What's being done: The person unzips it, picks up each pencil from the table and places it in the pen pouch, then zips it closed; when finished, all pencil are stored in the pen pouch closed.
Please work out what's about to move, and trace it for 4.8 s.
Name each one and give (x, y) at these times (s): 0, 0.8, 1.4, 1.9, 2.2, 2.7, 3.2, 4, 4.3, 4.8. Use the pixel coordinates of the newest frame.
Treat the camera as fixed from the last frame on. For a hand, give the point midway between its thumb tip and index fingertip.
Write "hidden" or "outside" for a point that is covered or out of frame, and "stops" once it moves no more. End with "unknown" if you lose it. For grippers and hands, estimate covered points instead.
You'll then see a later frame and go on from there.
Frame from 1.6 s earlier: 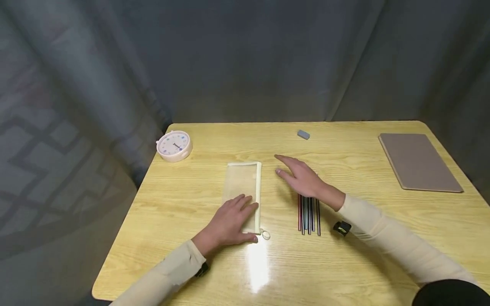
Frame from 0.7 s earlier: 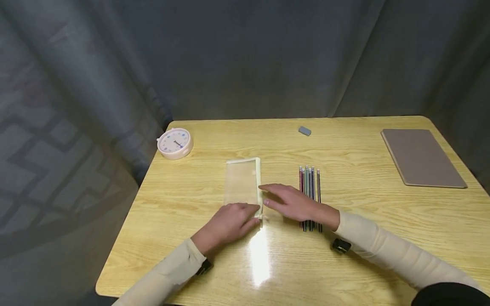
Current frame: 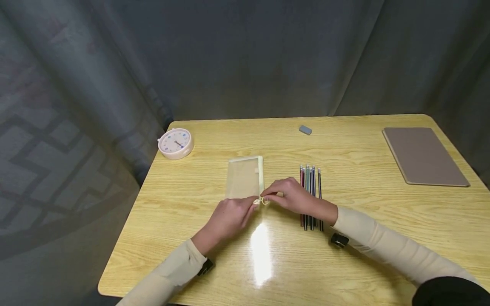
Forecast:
cream mesh pen pouch: (245, 185) (245, 184) (253, 189) (256, 190) (257, 190) (258, 194) (261, 190) (261, 189) (259, 186) (254, 186)
left hand: (260, 204) (256, 203) (258, 208) (258, 211) (259, 214) (260, 214) (268, 185) (258, 183) (253, 179) (251, 182)
right hand: (266, 200) (270, 188) (285, 167) (288, 162) (289, 162) (287, 159) (286, 159) (285, 158) (288, 154) (321, 156)

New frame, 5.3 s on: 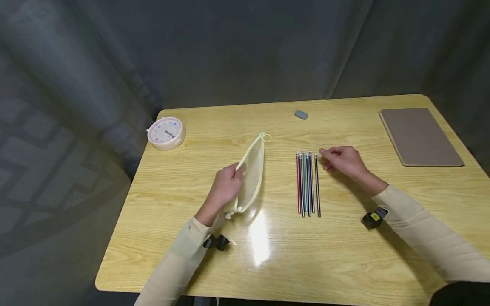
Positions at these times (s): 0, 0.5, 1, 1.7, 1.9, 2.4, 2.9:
black striped pencil: (318, 185) (328, 188) (322, 182) (271, 191) (266, 187) (265, 178) (263, 174)
left hand: (247, 173) (247, 170) (249, 170) (248, 173) (250, 170) (253, 174) (257, 176)
right hand: (325, 155) (321, 166) (321, 156) (263, 158) (259, 156) (262, 149) (261, 145)

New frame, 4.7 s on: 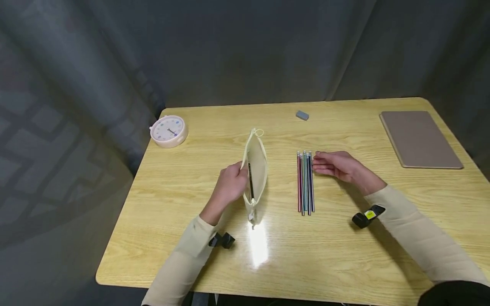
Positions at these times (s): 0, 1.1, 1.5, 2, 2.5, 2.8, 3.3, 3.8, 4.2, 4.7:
cream mesh pen pouch: (256, 175) (255, 176) (255, 176) (255, 176) (256, 176) (258, 177) (262, 178) (261, 185) (263, 180) (265, 179)
dark blue striped pencil: (312, 182) (314, 182) (317, 182) (306, 176) (280, 175) (271, 179) (263, 183) (271, 189) (275, 179) (260, 179)
right hand: (318, 156) (316, 165) (318, 161) (307, 152) (278, 149) (268, 151) (265, 150) (266, 185) (269, 174) (262, 162)

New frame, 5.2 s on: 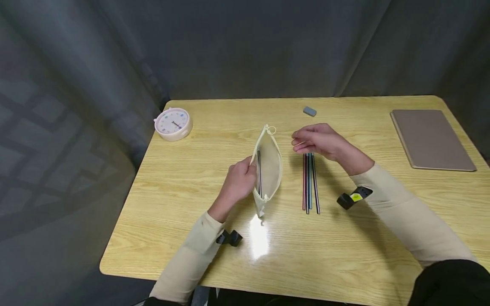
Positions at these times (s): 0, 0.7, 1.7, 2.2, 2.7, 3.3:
blue striped pencil: (315, 183) (315, 183) (314, 185) (321, 188) (301, 174) (274, 165)
right hand: (295, 137) (319, 155) (317, 165) (317, 165) (295, 145) (273, 136)

